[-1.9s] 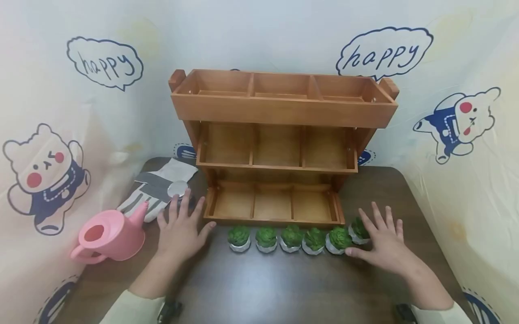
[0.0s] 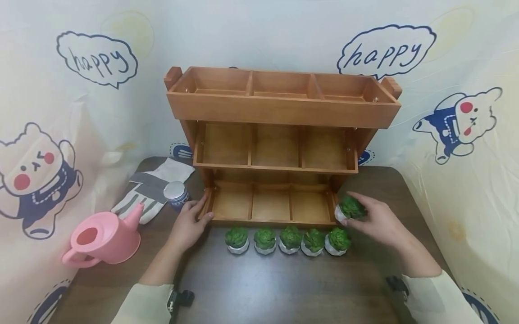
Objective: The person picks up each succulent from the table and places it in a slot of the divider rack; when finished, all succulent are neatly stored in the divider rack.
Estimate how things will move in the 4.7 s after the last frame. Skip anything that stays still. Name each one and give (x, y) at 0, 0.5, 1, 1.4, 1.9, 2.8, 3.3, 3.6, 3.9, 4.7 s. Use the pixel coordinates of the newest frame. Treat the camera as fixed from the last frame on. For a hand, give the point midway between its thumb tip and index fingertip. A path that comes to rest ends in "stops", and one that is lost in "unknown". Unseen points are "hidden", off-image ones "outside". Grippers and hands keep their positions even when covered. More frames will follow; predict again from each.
small green succulent in white pot: (349, 210) (330, 204) (314, 207) (304, 210) stops
right hand: (337, 208) (318, 204) (302, 206) (297, 208) (298, 208) (313, 209) (323, 217) (327, 225) (329, 232) (325, 241)

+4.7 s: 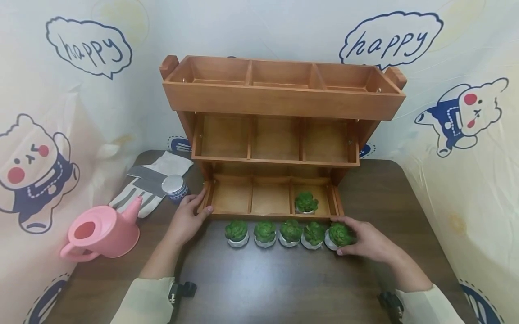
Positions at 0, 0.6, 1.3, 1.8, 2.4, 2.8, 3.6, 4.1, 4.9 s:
small green succulent in white pot: (338, 237) (337, 235) (338, 226) (332, 219) (311, 210) (302, 208) (281, 203) (271, 202) (262, 201)
right hand: (326, 236) (325, 234) (326, 225) (320, 219) (299, 211) (288, 207) (269, 201) (259, 200) (250, 200)

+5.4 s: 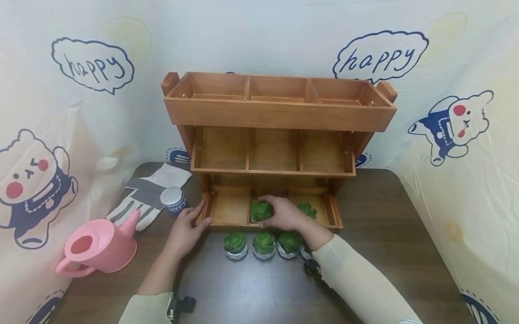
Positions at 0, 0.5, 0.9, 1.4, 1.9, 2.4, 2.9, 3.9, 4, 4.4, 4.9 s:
small green succulent in white pot: (304, 252) (304, 252) (304, 252) (304, 252) (304, 252) (304, 252) (304, 252) (314, 246) stops
right hand: (250, 212) (253, 212) (257, 213) (264, 212) (272, 216) (284, 222) (297, 228) (303, 242) (303, 244) stops

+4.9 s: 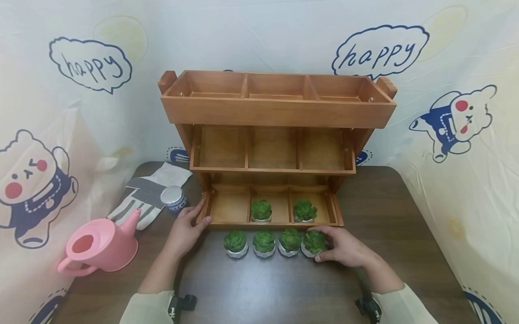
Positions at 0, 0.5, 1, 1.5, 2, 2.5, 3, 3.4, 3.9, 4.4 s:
small green succulent in white pot: (314, 243) (315, 241) (314, 237) (309, 228) (296, 223) (283, 220) (267, 215) (256, 214) (243, 213) (230, 211)
right hand: (304, 245) (304, 242) (304, 238) (300, 229) (287, 225) (274, 221) (259, 218) (247, 216) (234, 214) (221, 213)

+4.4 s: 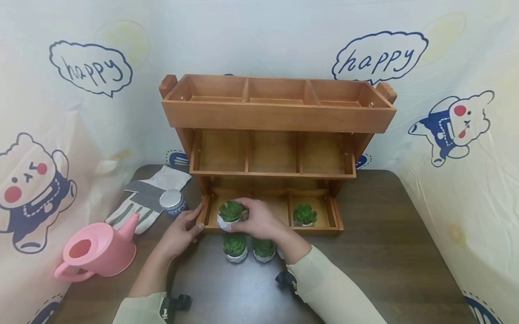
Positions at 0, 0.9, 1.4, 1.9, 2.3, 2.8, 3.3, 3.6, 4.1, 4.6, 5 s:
small green succulent in white pot: (230, 215) (217, 212) stops
right hand: (220, 216) (209, 212) (208, 212) (207, 215) (209, 214) (212, 212) (223, 213) (231, 213) (243, 211) (253, 213) (262, 215)

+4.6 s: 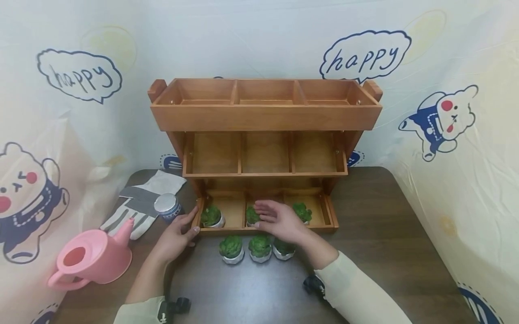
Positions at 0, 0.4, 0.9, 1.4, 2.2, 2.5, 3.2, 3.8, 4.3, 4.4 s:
right hand: (247, 215) (257, 216) (267, 217) (280, 218) (304, 218) (303, 224) (289, 240) (278, 246) (273, 247) (273, 248)

